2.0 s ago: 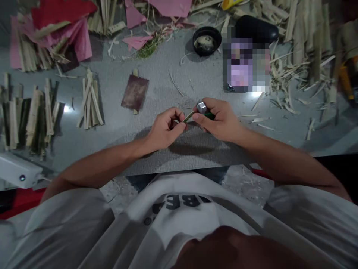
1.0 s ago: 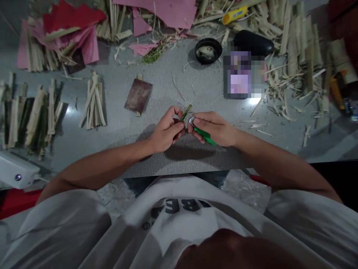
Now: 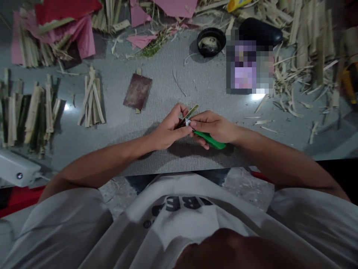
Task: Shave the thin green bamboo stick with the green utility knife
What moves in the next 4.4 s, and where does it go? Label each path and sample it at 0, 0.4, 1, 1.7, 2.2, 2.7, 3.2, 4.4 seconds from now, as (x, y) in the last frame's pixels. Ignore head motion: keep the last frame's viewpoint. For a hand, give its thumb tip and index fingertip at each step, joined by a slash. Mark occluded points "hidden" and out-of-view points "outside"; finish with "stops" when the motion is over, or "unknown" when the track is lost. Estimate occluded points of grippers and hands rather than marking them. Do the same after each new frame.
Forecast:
thin green bamboo stick: (188, 114) (188, 115) (189, 116) (188, 117) (186, 116) (176, 109) stops
green utility knife: (205, 137) (206, 138) (207, 138) (205, 139) (201, 138) (244, 99) hidden (264, 92)
left hand: (198, 135)/(183, 120) (200, 136)/(183, 121) (199, 140)/(182, 123) (194, 136)/(183, 124) (194, 131)/(181, 123) (186, 120)/(176, 116) stops
right hand: (183, 125)/(192, 135) (183, 124)/(193, 135) (183, 126)/(194, 138) (182, 124)/(193, 138) (181, 121)/(192, 135) (222, 86)/(226, 102) unknown

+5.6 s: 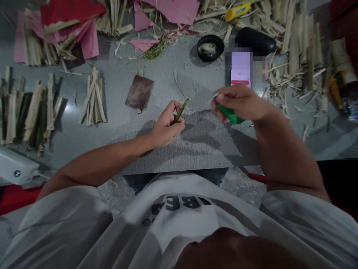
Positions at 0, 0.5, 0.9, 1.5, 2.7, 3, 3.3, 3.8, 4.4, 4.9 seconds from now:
thin green bamboo stick: (181, 111) (183, 109) (186, 110) (187, 112) (186, 114) (185, 112) (187, 115) (187, 114) (185, 114) (188, 116)
green utility knife: (227, 112) (205, 128) (202, 130) (203, 134) (204, 134) (200, 134) (205, 135) (206, 135) (203, 131) (207, 136)
left hand: (187, 127)/(175, 116) (196, 135)/(181, 116) (193, 126)/(181, 118) (193, 130)/(182, 120) (193, 125)/(183, 120) (192, 123)/(181, 118) (193, 128)/(182, 121) (193, 128)/(185, 120) (191, 125)/(182, 120) (193, 133)/(185, 123)
right hand: (210, 98)/(215, 111) (186, 117)/(195, 128) (179, 120)/(191, 128) (179, 120)/(193, 131) (180, 117)/(192, 132) (182, 113)/(190, 129) (180, 119)/(193, 132) (181, 120)/(194, 134) (183, 111)/(194, 129) (180, 123)/(194, 135)

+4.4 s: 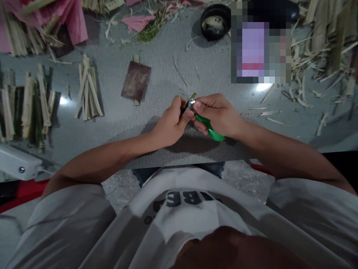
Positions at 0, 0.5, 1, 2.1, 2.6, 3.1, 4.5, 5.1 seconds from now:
green utility knife: (206, 123) (210, 129) (210, 131) (207, 130) (209, 131) (224, 107) (213, 132) (210, 130)
left hand: (193, 116)/(184, 112) (195, 125)/(186, 115) (195, 120)/(184, 114) (195, 124)/(186, 115) (197, 126)/(187, 116) unknown
right hand: (184, 101)/(196, 121) (180, 115)/(197, 128) (178, 115)/(196, 128) (179, 111)/(195, 127) (183, 115)/(197, 128) (200, 76)/(212, 102) (181, 122)/(200, 132) (182, 113)/(195, 127)

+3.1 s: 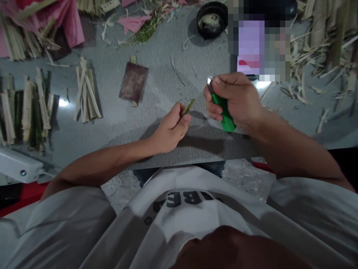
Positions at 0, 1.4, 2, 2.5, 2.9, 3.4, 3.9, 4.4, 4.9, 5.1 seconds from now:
green utility knife: (222, 106) (211, 132) (208, 130) (209, 132) (210, 131) (208, 131) (209, 132) (207, 130) (216, 112) (211, 117)
right hand: (196, 76)/(209, 102) (178, 122)/(198, 131) (179, 113)/(193, 127) (180, 119)/(193, 131) (177, 114)/(193, 129) (179, 115)/(194, 129) (179, 116)/(195, 131) (178, 111)/(193, 127) (190, 88)/(200, 108) (183, 101)/(196, 109)

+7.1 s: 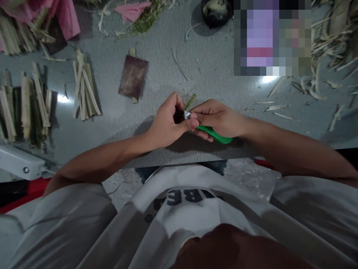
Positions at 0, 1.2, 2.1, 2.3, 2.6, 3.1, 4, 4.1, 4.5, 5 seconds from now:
green utility knife: (210, 131) (210, 122) (211, 129) (210, 129) (208, 128) (210, 130) (206, 129) (207, 128) (211, 130) (210, 129)
left hand: (205, 125)/(177, 113) (199, 114)/(173, 113) (199, 120)/(179, 111) (199, 122)/(180, 112) (199, 115)/(179, 111) (200, 117)/(178, 112) (197, 114)/(176, 110) (195, 119)/(176, 110) (200, 117)/(177, 112) (201, 115)/(178, 112)
right hand: (176, 117)/(197, 129) (183, 100)/(198, 121) (177, 114)/(197, 128) (176, 113)/(197, 126) (177, 108)/(194, 125) (178, 112)/(195, 127) (178, 103)/(194, 123) (178, 104)/(193, 122) (178, 111)/(196, 125) (178, 111)/(196, 126)

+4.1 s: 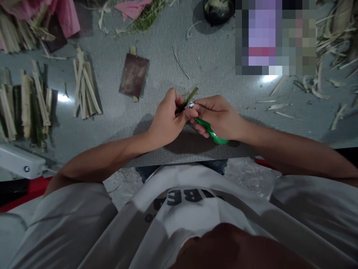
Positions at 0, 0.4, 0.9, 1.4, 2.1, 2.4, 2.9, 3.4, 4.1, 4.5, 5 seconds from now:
thin green bamboo stick: (187, 99) (188, 103) (188, 104) (186, 101) (186, 103) (185, 101) (187, 102) (187, 102) (191, 104) (191, 107) (189, 104)
left hand: (196, 118)/(177, 109) (201, 116)/(178, 111) (202, 114)/(179, 111) (199, 114)/(179, 109) (201, 115)/(178, 111) (199, 110)/(174, 109) (202, 112)/(185, 106) (206, 116)/(183, 108) (205, 124)/(184, 112) (205, 128)/(184, 113) (200, 120)/(184, 112)
right hand: (179, 102)/(195, 121) (180, 110)/(197, 124) (179, 110)/(197, 124) (178, 106)/(195, 122) (178, 106)/(196, 122) (179, 101)/(194, 120) (177, 109)/(195, 125) (179, 114)/(196, 124) (182, 115)/(196, 126) (182, 117)/(196, 130) (180, 107)/(197, 123)

